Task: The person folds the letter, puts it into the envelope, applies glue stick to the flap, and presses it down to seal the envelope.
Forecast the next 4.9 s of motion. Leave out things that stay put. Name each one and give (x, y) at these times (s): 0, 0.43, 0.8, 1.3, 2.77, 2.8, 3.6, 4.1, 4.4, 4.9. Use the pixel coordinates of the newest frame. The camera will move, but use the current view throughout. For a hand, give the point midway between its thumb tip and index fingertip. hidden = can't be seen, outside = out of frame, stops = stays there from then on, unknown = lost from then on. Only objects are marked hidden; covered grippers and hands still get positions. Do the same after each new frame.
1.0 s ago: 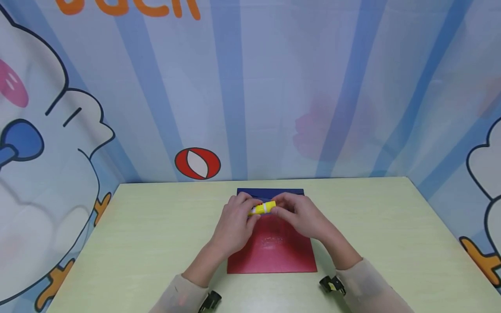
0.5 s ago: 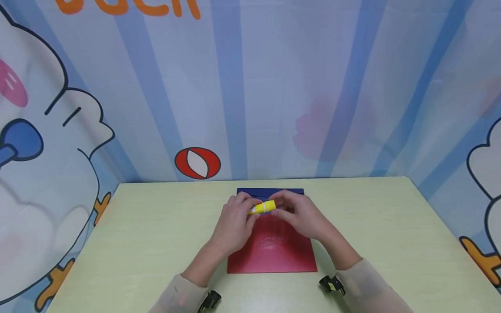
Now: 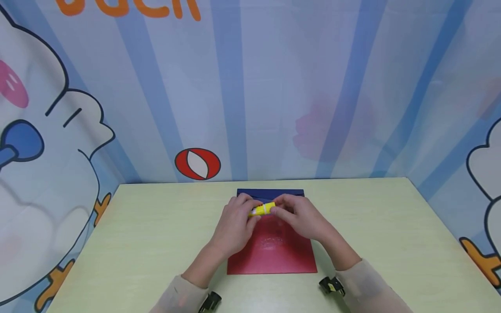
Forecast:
yellow glue stick: (261, 210) (261, 209) (261, 210) (261, 210) (258, 207) (258, 207) (258, 209) (260, 209) (266, 205) (301, 198)
left hand: (260, 208) (260, 208) (261, 209) (261, 209) (259, 206) (259, 205) (258, 202) (259, 204) (258, 200) (250, 198)
right hand: (268, 205) (268, 204) (268, 205) (268, 206) (266, 203) (266, 204) (260, 208) (260, 209) (264, 207) (295, 199)

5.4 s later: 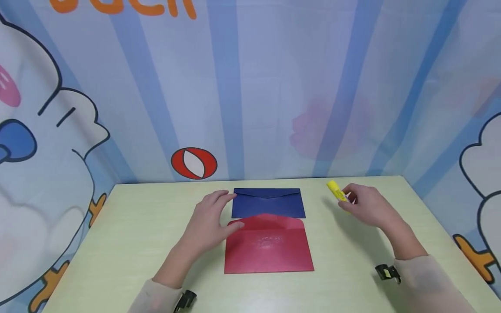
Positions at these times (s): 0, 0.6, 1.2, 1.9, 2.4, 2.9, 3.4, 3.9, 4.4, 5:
yellow glue stick: (341, 195) (354, 205) (355, 208) stops
left hand: (239, 205) (237, 210) (236, 211) (236, 222) (235, 228) (239, 231) (238, 235) (242, 235) (251, 241) (246, 243)
right hand: (332, 196) (348, 204) (348, 204) (293, 220) (293, 224) (292, 226) (290, 228) (287, 233) (273, 239) (286, 239)

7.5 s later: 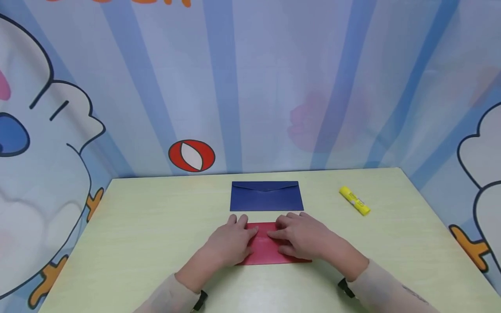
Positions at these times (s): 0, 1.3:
left hand: (254, 235) (241, 232)
right hand: (271, 236) (290, 232)

